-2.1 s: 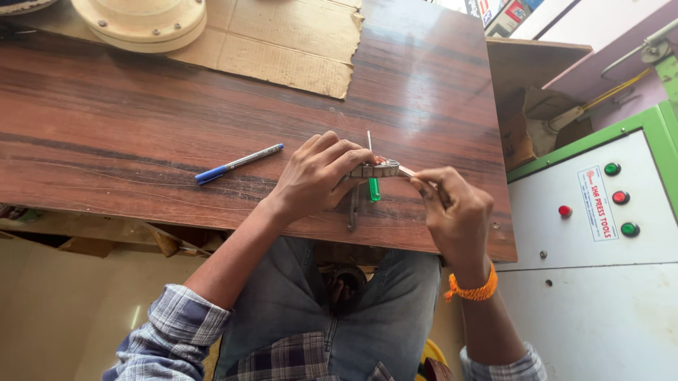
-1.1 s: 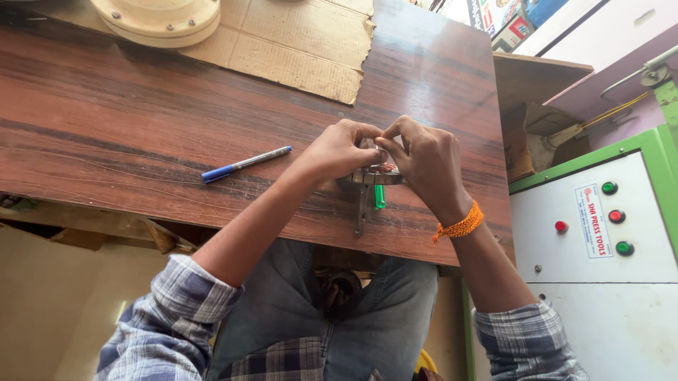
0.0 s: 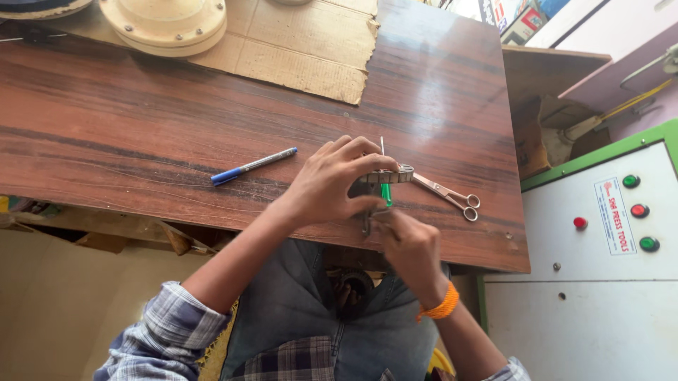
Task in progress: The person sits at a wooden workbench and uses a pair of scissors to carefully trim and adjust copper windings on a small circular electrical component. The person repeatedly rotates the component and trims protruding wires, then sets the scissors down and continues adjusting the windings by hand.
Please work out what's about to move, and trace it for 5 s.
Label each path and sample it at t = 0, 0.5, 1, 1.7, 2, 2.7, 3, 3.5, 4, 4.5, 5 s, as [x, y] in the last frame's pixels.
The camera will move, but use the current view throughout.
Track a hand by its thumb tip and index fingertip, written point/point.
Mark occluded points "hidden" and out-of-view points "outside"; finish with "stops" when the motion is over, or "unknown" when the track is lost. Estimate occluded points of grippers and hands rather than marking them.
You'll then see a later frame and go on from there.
left hand: [379, 204]/[390, 166] [379, 191]/[389, 164] [376, 194]/[388, 167] [371, 167]/[383, 161] [373, 163]/[386, 158] [381, 198]/[390, 156] [387, 191]/[395, 162] [386, 190]/[394, 159] [390, 162]/[391, 160] [369, 166]/[379, 160] [377, 193]/[395, 169]
right hand: [377, 218]/[378, 213] [411, 163]/[413, 164] [413, 155]/[419, 157] [388, 165]/[392, 162] [397, 178]/[400, 175] [387, 215]/[386, 210] [430, 194]/[431, 189] [413, 149]/[419, 151] [388, 147]/[396, 146] [378, 198]/[382, 193] [386, 219]/[383, 214]

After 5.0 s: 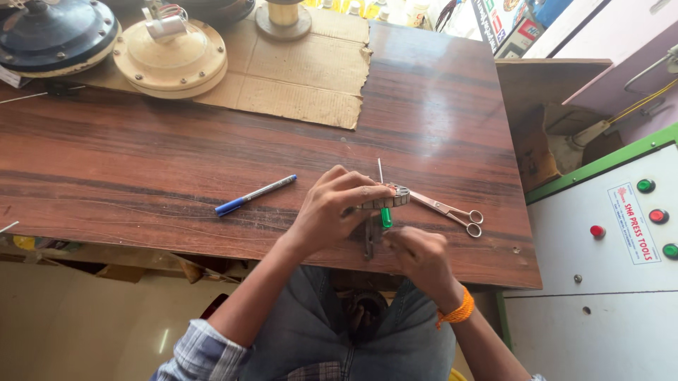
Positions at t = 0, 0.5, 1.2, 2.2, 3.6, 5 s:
left hand: [379, 213]/[394, 190] [347, 217]/[343, 165] [253, 176]/[289, 174] [298, 179]/[299, 188] [330, 196]/[325, 181] [370, 206]/[384, 180]
right hand: [390, 239]/[387, 234] [416, 214]/[414, 221] [394, 218]/[395, 222] [389, 225]/[389, 226] [398, 212]/[401, 214] [367, 218]/[374, 209]

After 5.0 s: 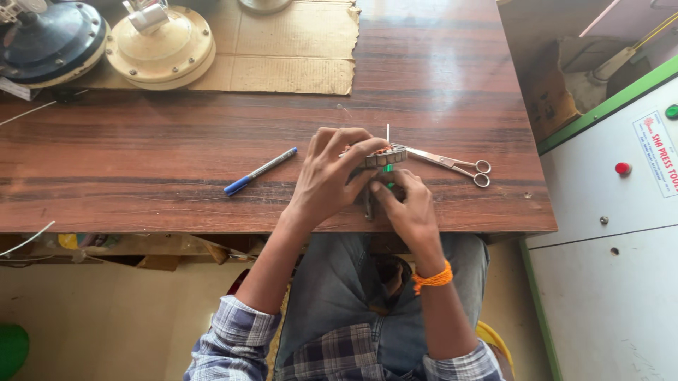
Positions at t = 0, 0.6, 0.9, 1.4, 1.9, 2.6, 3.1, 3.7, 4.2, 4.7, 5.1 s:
circular motor stator with copper windings and shaft: [371, 158] [368, 159] [359, 159] [359, 159] [359, 159] [359, 159] [359, 159] [361, 160] [353, 159] stops
left hand: [372, 170]/[382, 141] [366, 179]/[369, 149] [345, 206]/[346, 190] [352, 196]/[353, 189] [352, 197]/[351, 188] [345, 193]/[338, 188] [365, 191]/[360, 191] [372, 191]/[360, 192] [366, 188]/[366, 181] [354, 196]/[347, 198] [345, 195]/[346, 195]
right hand: [373, 184]/[380, 174] [384, 193]/[383, 189] [409, 181]/[402, 186] [395, 192]/[393, 199] [378, 202]/[390, 186] [381, 194]/[380, 194] [399, 182]/[400, 189] [398, 192]/[417, 162] [446, 191]/[453, 189] [433, 188]/[442, 186] [432, 190]/[441, 185]

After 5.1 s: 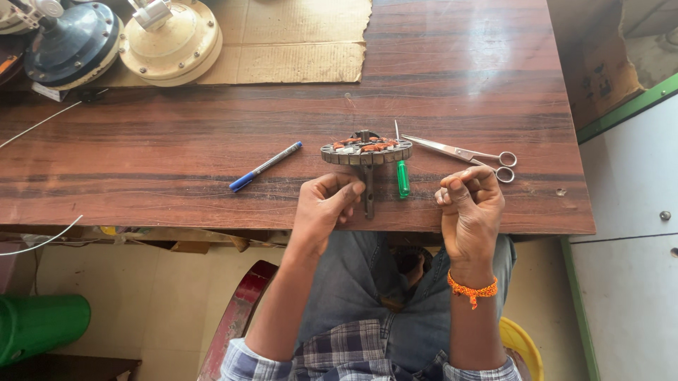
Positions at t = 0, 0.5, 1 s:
left hand: [361, 186]/[362, 186] [382, 187]/[378, 182] [335, 198]/[334, 184]
right hand: [455, 181]/[465, 176] [453, 183]/[463, 180] [405, 191]/[411, 182]

